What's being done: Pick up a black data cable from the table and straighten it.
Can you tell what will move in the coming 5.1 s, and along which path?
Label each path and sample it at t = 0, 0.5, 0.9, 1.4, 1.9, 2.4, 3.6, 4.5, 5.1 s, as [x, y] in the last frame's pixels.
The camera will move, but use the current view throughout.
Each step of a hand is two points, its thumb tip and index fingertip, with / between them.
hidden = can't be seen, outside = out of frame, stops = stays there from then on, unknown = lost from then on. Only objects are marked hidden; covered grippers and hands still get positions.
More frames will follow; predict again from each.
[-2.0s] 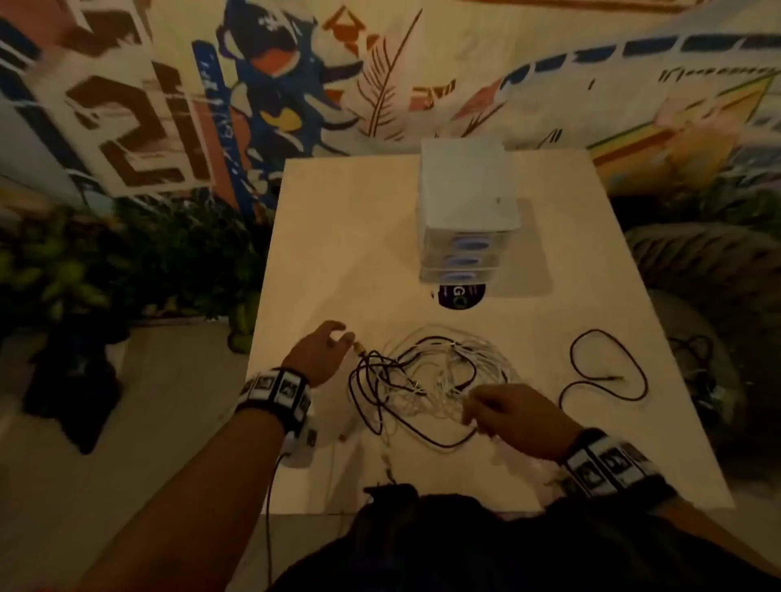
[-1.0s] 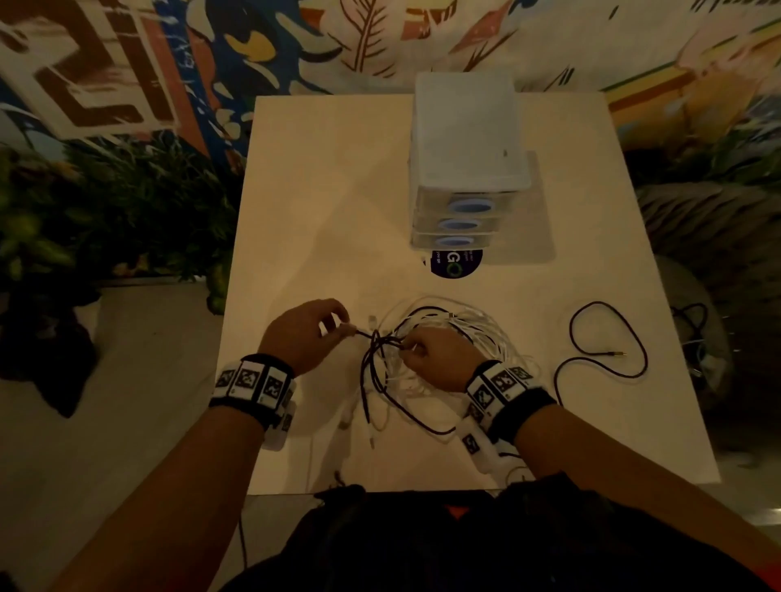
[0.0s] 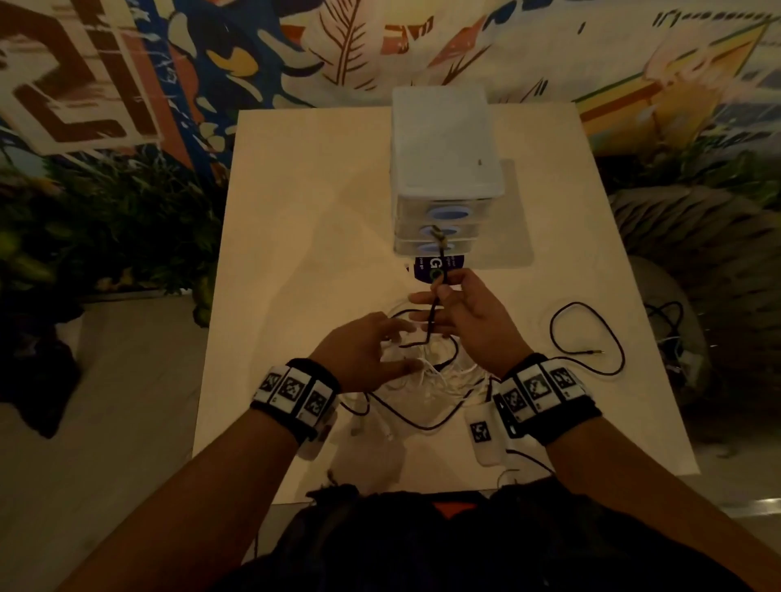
long black data cable: [412, 422] [429, 429] [436, 431] [429, 431] [421, 431] [420, 432] [419, 421] [412, 413] [418, 422]
left hand: [422, 360]/[415, 326] [405, 344]/[417, 344] [415, 361]/[421, 357] [427, 342]/[415, 336] [368, 327]/[383, 315] [410, 343]/[406, 325] [390, 313]/[390, 316] [365, 297]/[361, 299] [415, 328]/[417, 297]
right hand: [443, 286]/[436, 290] [496, 308]/[487, 310] [503, 341]/[505, 337] [485, 340]/[514, 373] [442, 333]/[444, 349] [422, 347]/[428, 352] [401, 328]/[403, 328] [440, 287]/[434, 295] [422, 312]/[424, 301]

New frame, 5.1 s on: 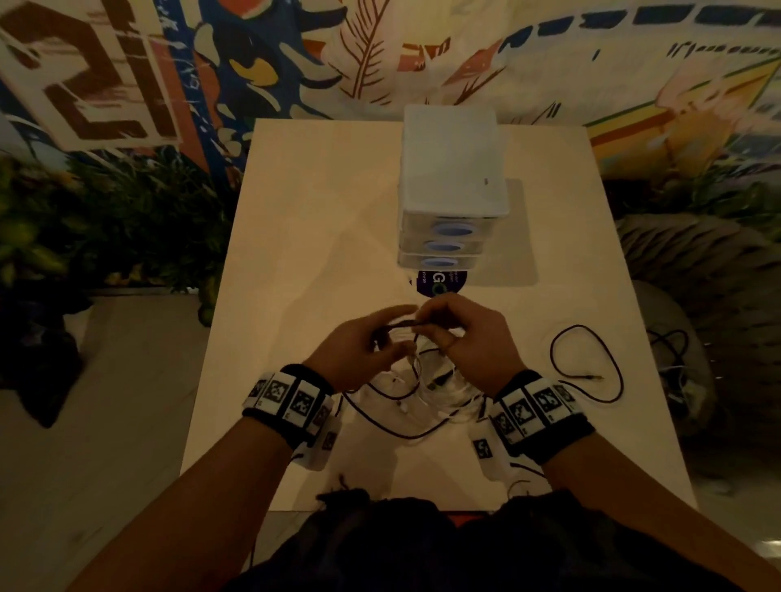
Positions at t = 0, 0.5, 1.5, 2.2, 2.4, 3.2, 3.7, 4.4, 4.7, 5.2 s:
long black data cable: [409, 437] [392, 425] [390, 435] [408, 408] [404, 415] [398, 388] [393, 381] [396, 379] [398, 360] [405, 352]
left hand: [412, 342]/[416, 311] [361, 355]/[347, 315] [345, 379]/[359, 347] [341, 347]/[348, 355] [348, 348]/[351, 372] [348, 327]/[359, 348] [340, 298]/[337, 312] [362, 292]/[365, 296] [378, 350]/[400, 332] [395, 339]/[393, 332]
right hand: [420, 327]/[421, 316] [503, 294]/[493, 283] [458, 355]/[456, 372] [474, 455]/[470, 451] [449, 413]/[470, 455] [432, 406]/[429, 414] [437, 384]/[426, 382] [421, 383]/[414, 383] [416, 370]/[406, 366] [419, 347]/[428, 363]

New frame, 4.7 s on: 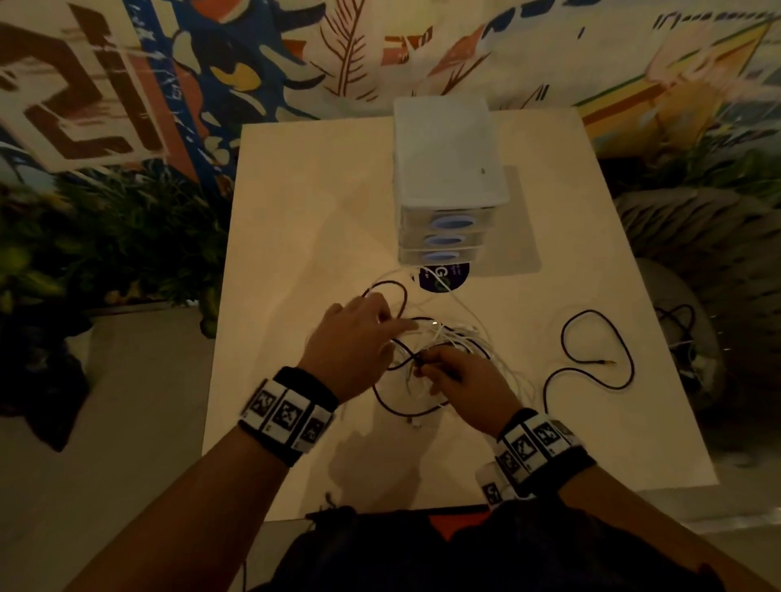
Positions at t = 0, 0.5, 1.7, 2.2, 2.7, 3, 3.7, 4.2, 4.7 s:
long black data cable: [409, 359] [415, 349] [424, 304] [416, 305] [419, 294] [426, 306] [398, 399] stops
tangled bunch of white cables: [449, 348] [449, 348] [449, 348] [449, 348] [449, 348] [449, 348] [395, 343] [392, 341] [428, 348]
left hand: [388, 350]/[408, 330] [404, 338]/[401, 330] [358, 307]/[353, 298] [348, 312]/[342, 277] [333, 306]/[329, 277] [324, 302]/[331, 275] [354, 284]/[372, 262] [386, 320]/[384, 265] [420, 325]/[388, 307]
right hand: [427, 367]/[417, 363] [429, 344]/[439, 359] [485, 314]/[465, 315] [468, 323]/[457, 340] [545, 309]/[517, 318] [580, 302]/[551, 310] [405, 341]/[399, 323] [390, 311]/[383, 314] [421, 281]/[432, 324]

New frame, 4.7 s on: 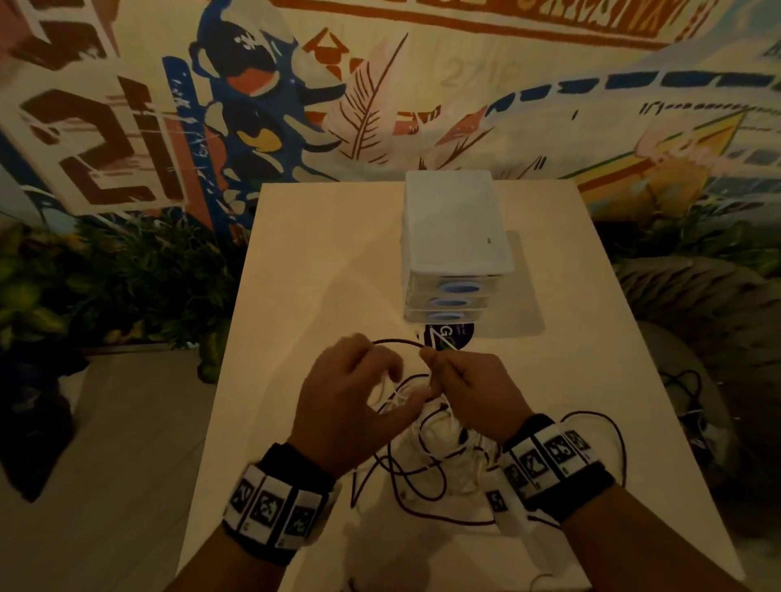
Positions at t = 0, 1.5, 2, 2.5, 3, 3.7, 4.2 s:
long black data cable: [403, 470] [404, 453] [405, 407] [414, 384] [409, 387] [413, 393] [424, 394]
left hand: [428, 396]/[396, 376] [425, 390]/[394, 410] [414, 373]/[410, 372] [421, 395]/[412, 399] [405, 367]/[406, 382] [357, 332]/[364, 343] [355, 332]/[360, 343]
right hand: [429, 348]/[438, 392] [433, 335]/[440, 345] [423, 362]/[442, 344] [430, 336]/[428, 344] [416, 406]/[412, 398] [435, 444]/[430, 414] [442, 426]/[466, 426]

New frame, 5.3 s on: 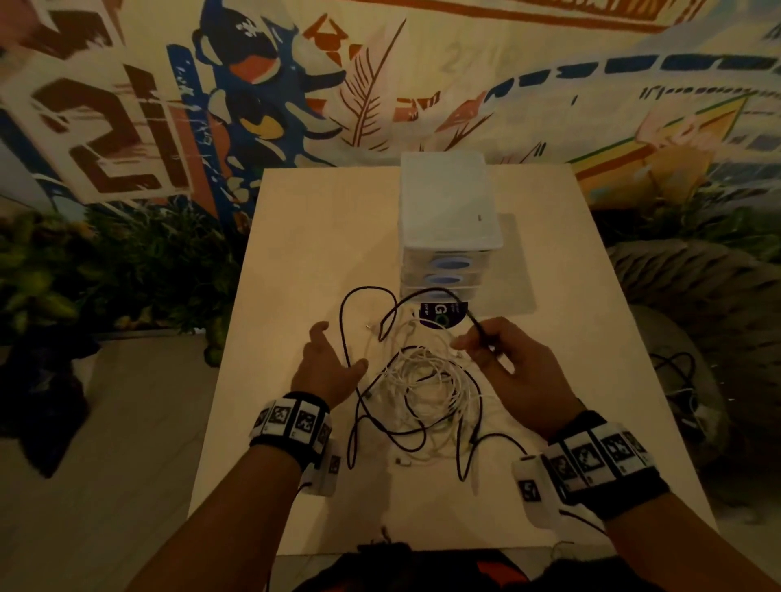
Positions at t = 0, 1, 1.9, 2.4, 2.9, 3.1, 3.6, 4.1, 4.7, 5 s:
long black data cable: [397, 306] [387, 298] [373, 417] [390, 362] [401, 363] [402, 364] [412, 361] [408, 350] [425, 341] [436, 338]
tangled bunch of white cables: [425, 391] [425, 391] [425, 391] [435, 366] [428, 368] [427, 370] [427, 371] [434, 383] stops
left hand: [367, 360]/[326, 322] [320, 313]/[329, 324] [294, 311]/[310, 327] [322, 323]/[288, 314] [399, 368]/[404, 352] [394, 363]/[404, 360] [398, 358]/[399, 371] [378, 346]/[387, 352] [417, 389]/[410, 368] [384, 346]/[395, 361]
right hand: [472, 346]/[465, 345] [481, 331]/[488, 310] [407, 437]/[417, 436] [412, 385]/[418, 381] [409, 373]/[404, 359] [414, 378]/[418, 367] [424, 374]/[431, 364] [468, 351]/[466, 355] [500, 312]/[482, 311] [509, 347]/[499, 337]

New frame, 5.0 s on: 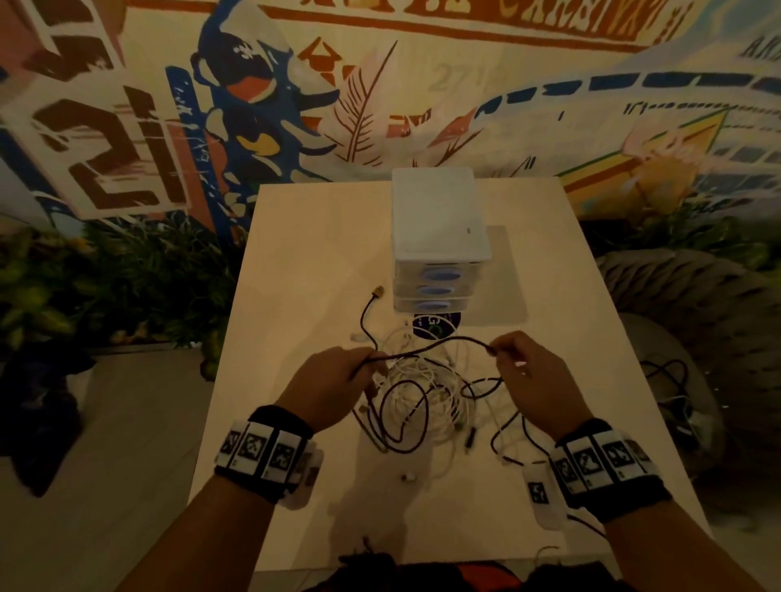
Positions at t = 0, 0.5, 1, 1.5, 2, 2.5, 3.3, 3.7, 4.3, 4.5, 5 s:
long black data cable: [427, 348] [399, 328] [434, 271] [417, 262] [419, 379] [438, 389] [463, 319] [451, 301] [461, 267] [452, 387] [420, 356]
left hand: [376, 357]/[387, 371] [370, 352]/[372, 353] [340, 337]/[338, 313] [380, 322]/[338, 281] [433, 380]/[415, 388] [407, 378]/[389, 386] [430, 336]/[411, 354] [401, 287]/[392, 311] [320, 244]/[321, 278] [380, 286]/[375, 320] [363, 363]/[349, 341]
right hand: [499, 356]/[490, 347] [452, 319]/[452, 330] [499, 343]/[504, 367] [426, 388]/[446, 399] [427, 392]/[436, 385] [465, 388]/[469, 404] [488, 315]/[490, 327] [494, 371]/[495, 388] [622, 329]/[611, 355] [574, 298]/[568, 323] [501, 323]/[524, 356]

